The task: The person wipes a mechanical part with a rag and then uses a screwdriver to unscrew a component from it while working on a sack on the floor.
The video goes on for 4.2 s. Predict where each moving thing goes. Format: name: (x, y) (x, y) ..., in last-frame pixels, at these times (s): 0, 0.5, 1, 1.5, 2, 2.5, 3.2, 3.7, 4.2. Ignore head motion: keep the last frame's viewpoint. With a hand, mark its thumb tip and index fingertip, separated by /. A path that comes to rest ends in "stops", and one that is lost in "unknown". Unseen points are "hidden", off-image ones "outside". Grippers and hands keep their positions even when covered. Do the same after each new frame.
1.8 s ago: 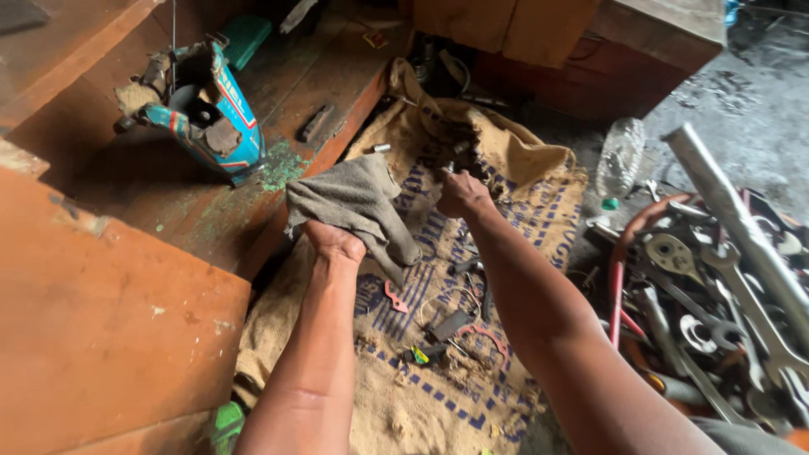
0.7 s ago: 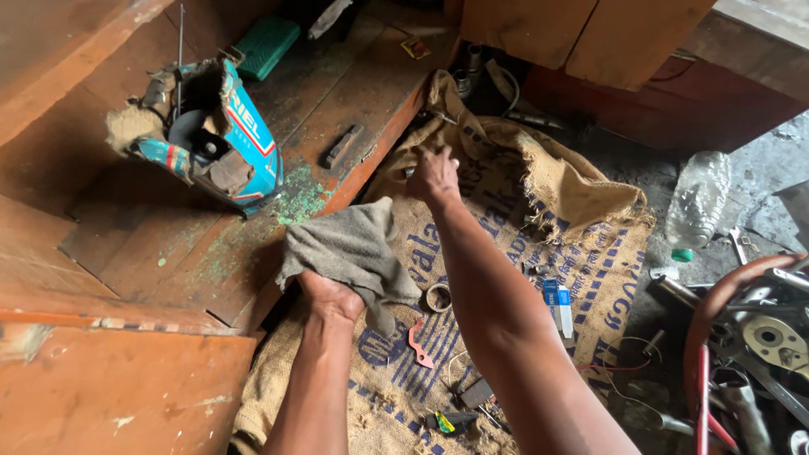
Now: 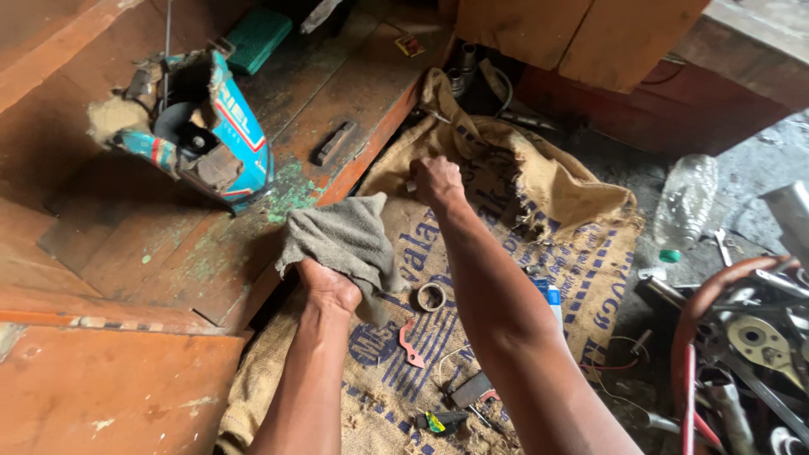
grey rag: (341, 240) (363, 242) (373, 247) (380, 246) (384, 243) (364, 240) (371, 244) (506, 279) (518, 267)
large steel socket: hidden hidden hidden (514, 245) (501, 260) (486, 276) stops
slim steel socket: (411, 185) hidden hidden hidden (448, 313) stops
short steel socket: hidden hidden (524, 218) (498, 270) (469, 328) (464, 356) stops
small blue and white box: (549, 298) (549, 298) (549, 298) (549, 298) (525, 342) (530, 347) stops
small metal part: hidden hidden hidden hidden hidden hidden (503, 199) (512, 218) hidden
left hand: (294, 220)/(335, 207) (315, 216)/(357, 205) (328, 216)/(369, 207) (336, 212)/(372, 205) (347, 209)/(379, 202) (336, 215)/(361, 208) (367, 216)/(386, 212) (483, 234)/(501, 236) (476, 222)/(493, 240)
right hand: (417, 184)/(415, 178) (545, 189)/(547, 179) (536, 223)/(518, 206) (522, 238)/(520, 230) (460, 300)/(448, 283) (529, 209)/(509, 191) (512, 205)/(507, 207) (514, 236)/(501, 206) (563, 259)/(554, 256)

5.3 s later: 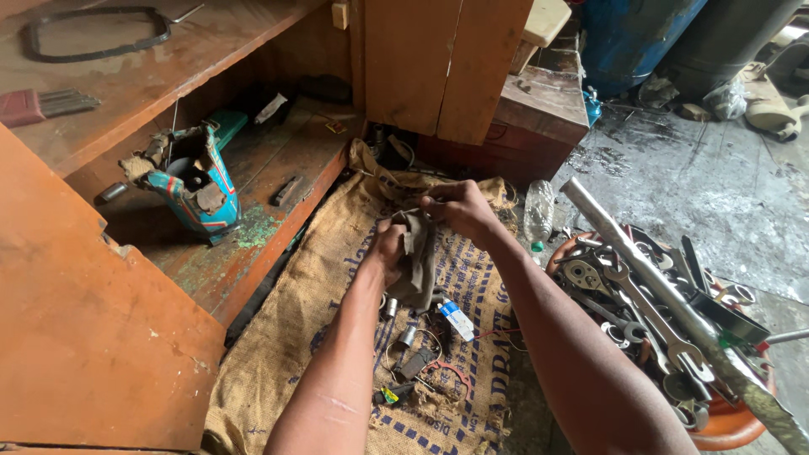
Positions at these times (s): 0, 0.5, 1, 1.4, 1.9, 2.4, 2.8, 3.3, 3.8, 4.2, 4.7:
grey rag: (415, 255) (413, 251) (419, 253) (415, 250) (425, 251) (411, 246) (415, 255) (413, 254) (411, 256) (404, 257) (396, 246)
left hand: (411, 229)/(422, 223) (401, 222)/(412, 224) (413, 224)/(416, 217) (408, 226)/(414, 215) (420, 228)/(419, 219) (404, 224)/(411, 218) (418, 228)/(423, 217) (413, 226)/(417, 218) (415, 230)/(421, 222) (406, 228)/(412, 224) (385, 227)/(395, 221)
right hand: (422, 202)/(419, 198) (434, 200)/(430, 196) (423, 206)/(423, 203) (420, 207)/(422, 203) (419, 206)/(427, 209) (419, 199)/(427, 208) (412, 211)/(427, 212) (413, 209)/(433, 217) (413, 212)/(426, 214) (419, 230)/(417, 217) (409, 237)/(405, 225)

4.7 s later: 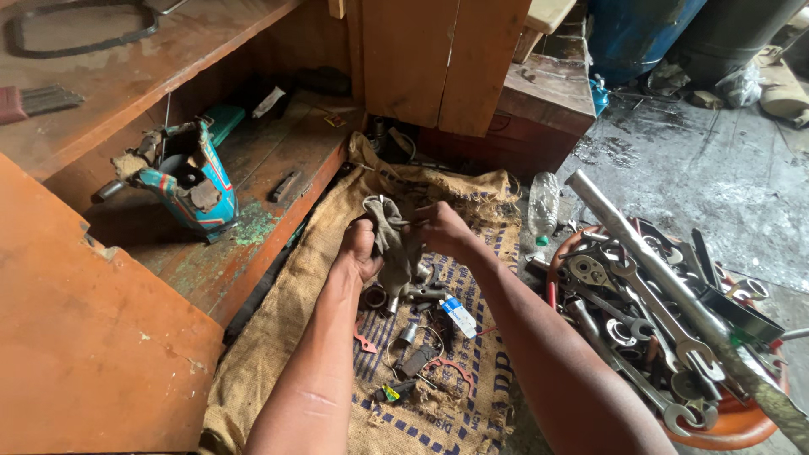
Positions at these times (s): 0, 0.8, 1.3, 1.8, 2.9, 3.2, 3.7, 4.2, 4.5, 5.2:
grey rag: (392, 243) (405, 255) (386, 227) (358, 232) (346, 259) (370, 268) (379, 262) (395, 260) (397, 258) (406, 257)
large steel socket: (423, 272) (423, 272) (423, 272) (423, 272) (406, 240) hidden hidden hidden hidden hidden
left hand: (381, 224)/(391, 218) (404, 228)/(412, 232) (357, 205)/(378, 199) (353, 193)/(370, 190) (362, 254)/(358, 257) (373, 260)/(368, 261) (387, 251)/(385, 257) (392, 236)/(404, 244) (387, 232)/(399, 238) (381, 266)/(411, 246)
right hand: (405, 234)/(401, 222) (431, 197)/(422, 205) (576, 245)/(573, 250) (490, 262)/(495, 274) (406, 256)/(406, 245) (403, 230)/(401, 223) (407, 245)/(404, 250) (400, 229)/(403, 227) (405, 229)/(401, 222) (421, 222)/(418, 223)

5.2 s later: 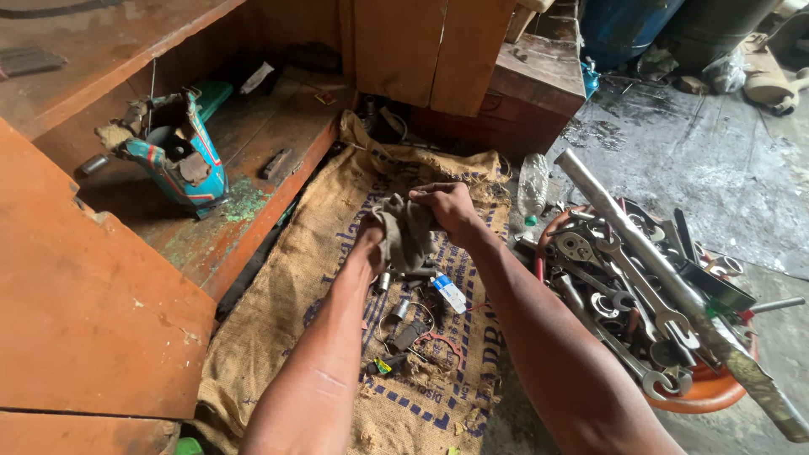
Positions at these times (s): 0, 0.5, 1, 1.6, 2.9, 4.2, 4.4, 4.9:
grey rag: (401, 230) (395, 223) (408, 233) (399, 229) (366, 211) (374, 217) (371, 215) (358, 201)
large steel socket: hidden (390, 200) hidden hidden (405, 191) (388, 199) (377, 203) (362, 196)
left hand: (376, 238)/(405, 219) (357, 228)/(378, 212) (385, 216)/(391, 218) (391, 207)/(396, 209) (343, 195)/(351, 191) (350, 188)/(370, 187) (352, 177)/(369, 187) (331, 179)/(350, 183)
right hand: (415, 196)/(412, 197) (420, 181)/(403, 182) (416, 184)/(412, 206) (402, 192)/(407, 198) (414, 206)/(405, 188) (404, 206)/(383, 196) (391, 206)/(373, 194) (370, 217)/(357, 195)

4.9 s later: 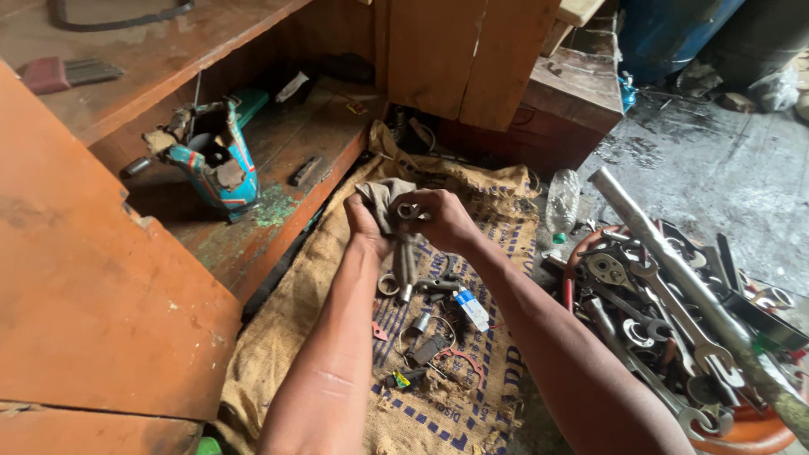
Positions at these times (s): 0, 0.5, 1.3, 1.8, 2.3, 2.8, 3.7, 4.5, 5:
grey rag: (392, 212) (391, 218) (392, 201) (402, 201) (421, 213) (407, 224) (416, 217) (370, 226) (399, 254)
large steel socket: (407, 211) (442, 191) (446, 193) (440, 199) (443, 210) hidden hidden hidden hidden
dark metal tool bar: (435, 284) (435, 284) (435, 284) (435, 284) (435, 284) (435, 284) (435, 284) (429, 265) (390, 218)
left hand: (367, 189)/(386, 194) (353, 195)/(383, 190) (351, 182)/(378, 169) (368, 179)/(384, 178) (421, 195)/(432, 197) (383, 190)/(404, 189) (385, 190)/(405, 196) (336, 195)/(353, 195) (386, 213)/(398, 228)
right hand: (405, 229)/(393, 206) (433, 202)/(428, 172) (461, 177)/(443, 190) (448, 186)/(438, 192) (441, 208)/(439, 214) (552, 230)/(558, 239) (502, 271)/(497, 266) (450, 269)/(459, 276) (410, 243)/(408, 244)

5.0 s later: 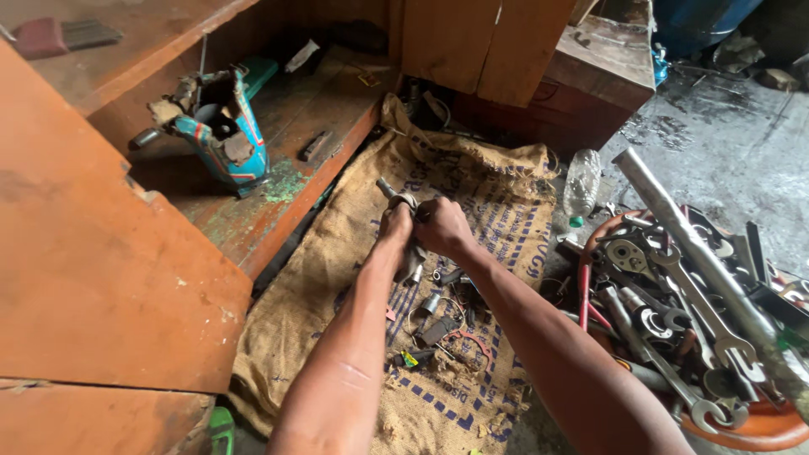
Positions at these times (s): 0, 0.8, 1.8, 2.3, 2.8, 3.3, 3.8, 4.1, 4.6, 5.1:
grey rag: (407, 234) (381, 206) (417, 210) (411, 214) (421, 228) (423, 217) (426, 227) (431, 224) (416, 218) (415, 217)
dark metal tool bar: (397, 198) (379, 215) (396, 193) (384, 185) (401, 193) (387, 184) (401, 198) (406, 188) (386, 182) (384, 191)
left hand: (394, 192)/(406, 208) (354, 191)/(371, 193) (404, 200)/(406, 194) (395, 191)/(400, 196) (418, 204)/(423, 201) (404, 188)/(409, 187) (421, 208)/(421, 205) (415, 195)/(413, 195) (399, 185)/(400, 186) (392, 194)/(397, 199)
right hand: (418, 223)/(416, 224) (396, 223)/(393, 232) (444, 193)/(437, 202) (434, 196)/(427, 193) (432, 197)/(438, 202) (439, 194)/(430, 187) (438, 197)/(440, 197) (445, 193)/(439, 201) (421, 199)/(419, 184) (453, 197)/(445, 194)

